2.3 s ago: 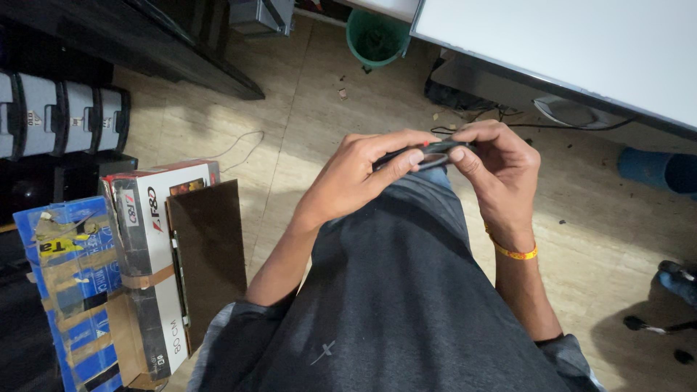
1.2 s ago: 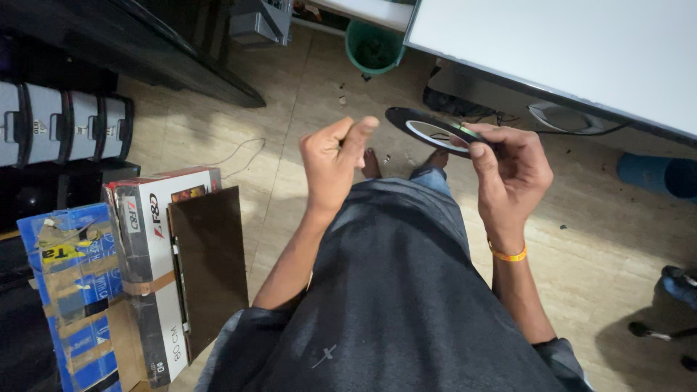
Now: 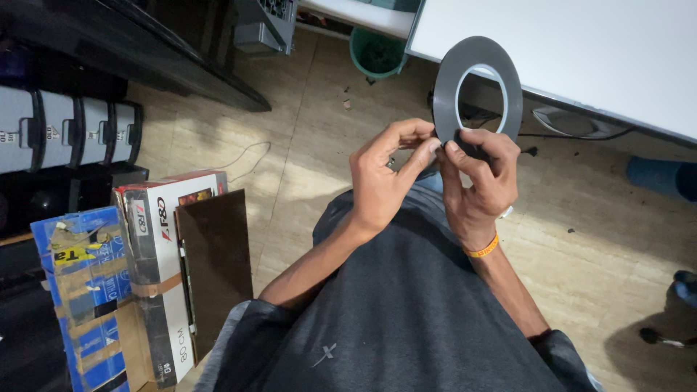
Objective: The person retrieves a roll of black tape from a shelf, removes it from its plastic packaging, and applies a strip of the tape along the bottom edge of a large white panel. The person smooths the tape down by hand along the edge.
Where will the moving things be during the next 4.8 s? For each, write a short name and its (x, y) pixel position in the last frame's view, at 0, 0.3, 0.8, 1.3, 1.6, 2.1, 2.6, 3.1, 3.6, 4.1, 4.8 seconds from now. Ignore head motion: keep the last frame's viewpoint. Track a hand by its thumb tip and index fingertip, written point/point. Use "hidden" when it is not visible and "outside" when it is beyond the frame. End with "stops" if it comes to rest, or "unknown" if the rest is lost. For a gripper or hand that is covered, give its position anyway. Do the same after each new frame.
roll of black tape: (478, 98) (481, 100) (485, 98) (455, 165) (458, 182) (498, 139) (517, 116) (503, 113) (503, 114) (492, 106) (493, 108)
left hand: (433, 142)/(427, 125) (430, 147)/(425, 133) (430, 142)/(427, 120) (439, 138)/(429, 135) (445, 111)/(444, 110) (451, 97)/(448, 95) (418, 80)/(416, 81) (380, 76)/(382, 75) (377, 82)/(377, 81) (362, 80)/(355, 73) (384, 81)/(388, 76)
right hand: (438, 148)/(451, 151) (436, 153)/(445, 157) (438, 148)/(448, 150) (445, 180)/(456, 149) (498, 151)/(504, 104) (483, 145)/(469, 92) (471, 97)/(470, 86) (451, 98)/(442, 92) (446, 105)/(437, 97) (435, 98)/(427, 89) (438, 99)/(429, 88)

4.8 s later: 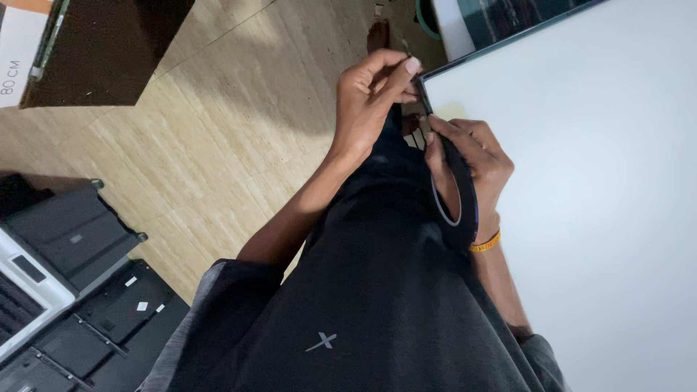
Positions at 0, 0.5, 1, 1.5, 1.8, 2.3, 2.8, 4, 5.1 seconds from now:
roll of black tape: (453, 187) (453, 185) (453, 182) (453, 181) (453, 181) (455, 182) (457, 187) (485, 251) (481, 249)
left hand: (412, 66)/(419, 63) (416, 63)/(422, 64) (418, 62)/(423, 58) (420, 84)/(425, 74) (431, 80)/(431, 78) (432, 95)/(435, 97) (435, 98)/(429, 103) (430, 97)/(432, 97) (438, 140)/(422, 87)
right hand: (430, 134)/(434, 117) (431, 132)/(435, 116) (429, 128)/(434, 113) (432, 129)/(434, 111) (434, 128)/(436, 111) (431, 127)/(436, 112) (433, 139)/(438, 125) (454, 202)/(456, 186) (450, 199)/(451, 185)

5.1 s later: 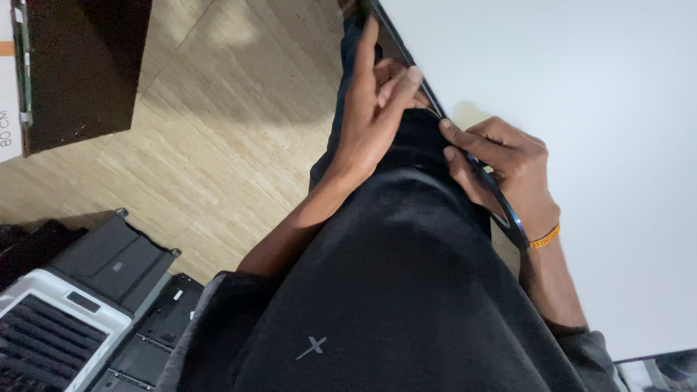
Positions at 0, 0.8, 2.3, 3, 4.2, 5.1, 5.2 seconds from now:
roll of black tape: (495, 199) (484, 191) (506, 258) (508, 257) (505, 228) (549, 272) (551, 271)
left hand: (416, 78)/(381, 17) (430, 97)/(428, 99) (429, 102)/(418, 103) (451, 131)/(426, 82) (470, 138)/(469, 130) (460, 113)/(458, 117) (461, 115)/(459, 118)
right hand: (447, 148)/(445, 130) (439, 149)/(438, 127) (475, 203)/(475, 193) (476, 202)/(476, 190) (480, 181)/(479, 162) (516, 226)/(514, 213) (516, 225)/(513, 213)

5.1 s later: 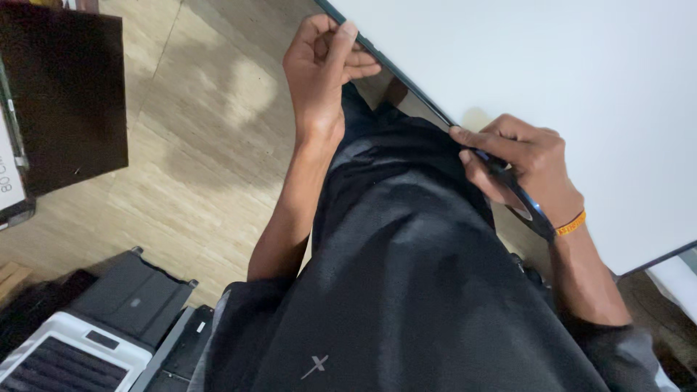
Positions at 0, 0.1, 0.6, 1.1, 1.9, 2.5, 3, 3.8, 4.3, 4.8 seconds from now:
roll of black tape: (517, 196) (520, 195) (524, 197) (526, 197) (520, 198) (507, 191) (529, 238) (531, 253) stops
left hand: (348, 25)/(351, 32) (349, 27)/(352, 34) (343, 40)/(353, 38) (430, 100)/(432, 100) (427, 108)/(428, 107) (428, 114)/(431, 119) (411, 113)/(414, 120) (417, 112)/(419, 123) (464, 158)/(464, 156) (479, 173)/(478, 176)
right hand: (465, 151)/(457, 136) (466, 151)/(459, 137) (467, 157)/(462, 143) (469, 153)/(465, 140) (462, 157)/(455, 143) (454, 153)/(446, 136) (489, 201)/(492, 192) (495, 205)/(494, 193) (497, 206)/(496, 192) (494, 203)/(494, 186)

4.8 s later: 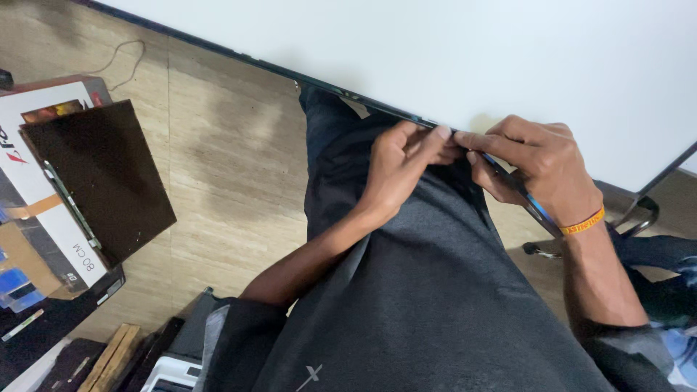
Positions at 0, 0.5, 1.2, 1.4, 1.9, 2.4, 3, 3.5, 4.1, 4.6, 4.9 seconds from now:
roll of black tape: (523, 196) (522, 182) (558, 153) (611, 171) (606, 190) (604, 192) (605, 194) (616, 196) (621, 197) (624, 208) (684, 238)
left hand: (442, 132)/(449, 134) (443, 115)/(446, 119) (440, 78)/(442, 93) (434, 76)/(436, 90) (418, 102)/(427, 110) (415, 107)/(393, 108) (415, 114)/(407, 111) (443, 131)/(432, 116) (528, 163)/(516, 134) (546, 146)/(536, 143) (544, 169)/(543, 158)
right hand: (471, 158)/(462, 140) (474, 147)/(463, 128) (507, 120)/(510, 108) (568, 135)/(567, 119) (554, 154)/(541, 143) (549, 153)/(538, 145) (547, 155)/(536, 147) (555, 158)/(546, 149) (562, 160)/(552, 152) (567, 175)/(564, 168) (614, 205)/(615, 194)

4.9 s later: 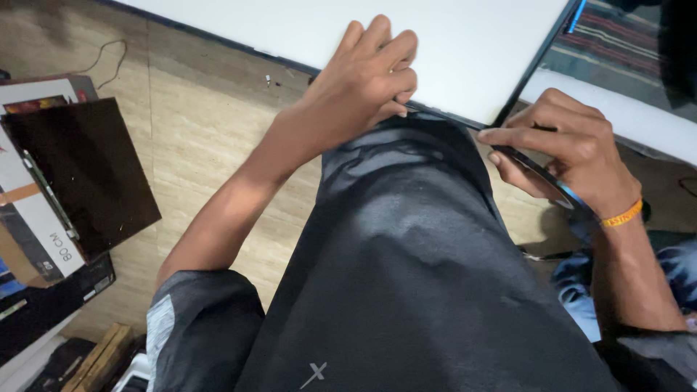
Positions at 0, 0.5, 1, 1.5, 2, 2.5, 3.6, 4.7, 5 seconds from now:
roll of black tape: (549, 183) (553, 186) (562, 186) (570, 186) (565, 185) (555, 193) (587, 225) (589, 234) (587, 240)
left hand: (409, 115)/(395, 98) (419, 121)/(400, 104) (428, 120)/(411, 105) (434, 119)/(417, 104) (472, 146)/(467, 103) (492, 112)/(492, 106) (548, 145)/(528, 131) (521, 129)/(528, 131) (527, 131)/(532, 139)
right hand: (489, 156)/(485, 142) (502, 148)/(495, 138) (508, 148)/(505, 139) (514, 148)/(511, 136) (510, 147)/(508, 134) (511, 158)/(507, 145) (551, 178)/(545, 167) (545, 191)/(547, 177) (545, 195)/(549, 180)

